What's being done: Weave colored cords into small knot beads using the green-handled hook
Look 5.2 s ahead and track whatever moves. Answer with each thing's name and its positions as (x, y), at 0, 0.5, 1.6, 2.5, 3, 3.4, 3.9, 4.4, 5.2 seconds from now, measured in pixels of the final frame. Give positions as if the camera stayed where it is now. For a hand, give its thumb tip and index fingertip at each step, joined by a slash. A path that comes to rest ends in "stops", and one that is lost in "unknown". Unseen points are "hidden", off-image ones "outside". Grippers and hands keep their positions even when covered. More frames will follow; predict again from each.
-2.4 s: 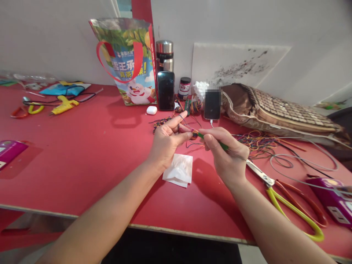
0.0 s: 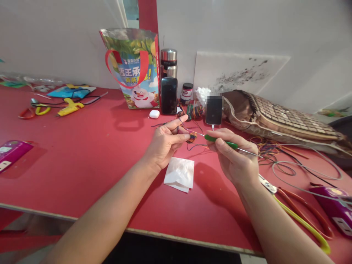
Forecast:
green-handled crochet hook: (221, 142) (223, 143) (226, 142) (212, 139) (213, 140) (215, 140) (209, 137) (214, 139) (216, 143)
multicolored woven cord knot: (191, 137) (190, 138) (196, 145) (199, 140) (195, 139) (196, 139) (197, 137) (194, 137) (197, 138)
left hand: (195, 136)/(191, 117) (194, 136)/(192, 117) (200, 144)/(201, 126) (200, 137)/(194, 122) (202, 138)/(198, 122) (205, 142)/(199, 124) (200, 139)/(197, 126) (197, 136)/(193, 118) (201, 138)/(196, 121)
right hand: (213, 140)/(212, 133) (215, 140)/(214, 135) (221, 140)/(218, 137) (207, 137)/(204, 130) (211, 136)/(203, 131) (210, 134)/(204, 132) (212, 132)/(205, 130) (212, 133)/(206, 131) (206, 136)/(204, 130)

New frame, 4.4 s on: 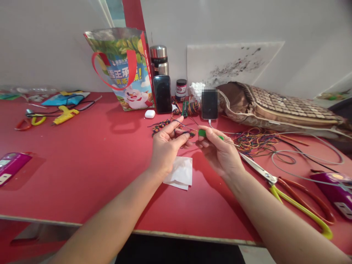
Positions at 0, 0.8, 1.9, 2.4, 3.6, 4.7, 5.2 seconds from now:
multicolored woven cord knot: (189, 134) (192, 135) (201, 137) (203, 136) (203, 138) (193, 134) (194, 138)
left hand: (192, 133)/(187, 116) (196, 135)/(190, 118) (194, 131)/(195, 121) (196, 135)/(199, 131) (205, 137)/(196, 141) (198, 133)/(191, 117) (199, 138)/(192, 119)
right hand: (205, 129)/(200, 128) (200, 133)/(198, 127) (209, 122)/(208, 129) (213, 122)/(214, 128) (211, 122)/(214, 130) (207, 123)/(205, 130) (206, 125)/(205, 134)

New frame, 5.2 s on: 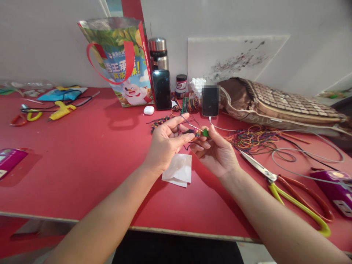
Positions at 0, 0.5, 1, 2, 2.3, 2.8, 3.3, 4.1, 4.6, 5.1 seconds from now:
green-handled crochet hook: (206, 133) (206, 135) (215, 135) (210, 136) (208, 136) (209, 132) (206, 133) (206, 132) (210, 136) (216, 137)
multicolored woven cord knot: (194, 135) (198, 137) (206, 140) (202, 142) (200, 141) (197, 133) (199, 135) (191, 132) (197, 137) (198, 141)
left hand: (198, 135)/(191, 115) (202, 138)/(199, 118) (190, 134)/(196, 129) (194, 125)/(197, 133) (195, 129)/(198, 118) (204, 134)/(193, 110) (201, 136)/(196, 113) (195, 130)/(184, 110) (206, 138)/(197, 113) (204, 141)/(202, 117)
right hand: (206, 122)/(205, 131) (209, 125)/(206, 130) (217, 124)/(216, 129) (209, 126)/(209, 131) (208, 127)/(206, 131) (208, 123)/(205, 127) (207, 121)/(203, 128) (204, 126)/(199, 124) (207, 117)/(207, 131) (213, 113)/(213, 134)

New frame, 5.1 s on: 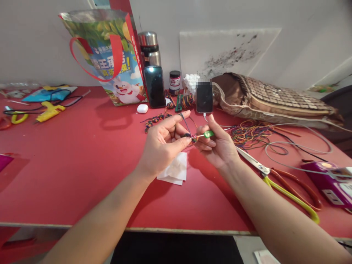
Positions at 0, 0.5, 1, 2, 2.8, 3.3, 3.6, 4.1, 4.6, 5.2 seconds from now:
green-handled crochet hook: (209, 134) (202, 132) (204, 135) (214, 131) (223, 128) (224, 131) (216, 136) (197, 153) (201, 151) (218, 138)
multicolored woven cord knot: (190, 139) (189, 135) (193, 138) (191, 142) (189, 139) (186, 136) (185, 134) (178, 131) (176, 131) (180, 139)
left hand: (196, 139)/(195, 114) (193, 135)/(190, 111) (196, 138)/(194, 118) (196, 143)/(197, 121) (195, 139)/(195, 117) (189, 138)/(191, 114) (189, 132)/(184, 111) (184, 128)/(179, 109) (181, 130)/(183, 105) (183, 138)/(192, 116)
right hand: (206, 109)/(206, 131) (203, 110)/(199, 126) (200, 116)/(202, 130) (216, 104)/(206, 132) (224, 102)/(214, 129) (224, 108)/(206, 129) (211, 123)/(195, 130) (183, 148)/(177, 126) (188, 144)/(178, 132) (202, 131)/(194, 134)

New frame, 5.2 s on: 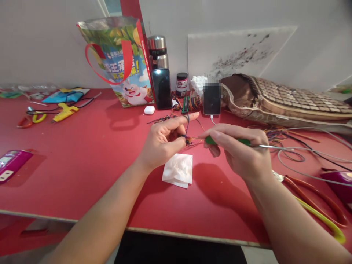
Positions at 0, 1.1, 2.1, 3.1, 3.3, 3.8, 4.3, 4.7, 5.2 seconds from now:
green-handled crochet hook: (227, 142) (216, 137) (216, 133) (217, 132) (216, 132) (213, 132) (212, 137) stops
multicolored woven cord knot: (187, 141) (191, 132) (194, 130) (194, 131) (193, 131) (193, 132) (192, 132) (190, 133) (187, 133)
left hand: (190, 140)/(200, 118) (199, 132)/(192, 117) (197, 131)/(194, 118) (197, 131)/(192, 114) (197, 130)/(191, 112) (196, 130)/(190, 114) (197, 129)/(190, 118) (194, 131)/(190, 118) (190, 131)/(187, 116)
right hand: (210, 133)/(201, 136) (211, 125)/(197, 127) (213, 124)/(206, 131) (219, 119)/(203, 125) (218, 118)/(202, 125) (217, 118)/(199, 126) (208, 127)/(196, 127) (209, 130)/(196, 128) (208, 130)/(197, 128)

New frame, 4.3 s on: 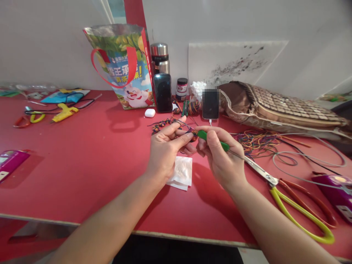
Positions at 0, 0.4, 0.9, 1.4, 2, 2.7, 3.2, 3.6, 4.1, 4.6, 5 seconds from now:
left hand: (199, 133)/(191, 122) (195, 135)/(191, 122) (192, 134)/(189, 120) (195, 134)/(192, 119) (193, 132)/(187, 116) (193, 132)/(183, 126) (194, 133)/(172, 102) (196, 134)/(177, 108) (197, 132)/(176, 100) (198, 134)/(179, 105) (200, 134)/(180, 107)
right hand: (209, 131)/(197, 130) (210, 134)/(197, 131) (209, 134)/(198, 132) (211, 131)/(200, 130) (209, 133)/(197, 131) (210, 133)/(197, 131) (208, 133)/(196, 133) (205, 140)/(197, 131) (211, 135)/(200, 130) (211, 135)/(201, 130) (214, 134)/(201, 130)

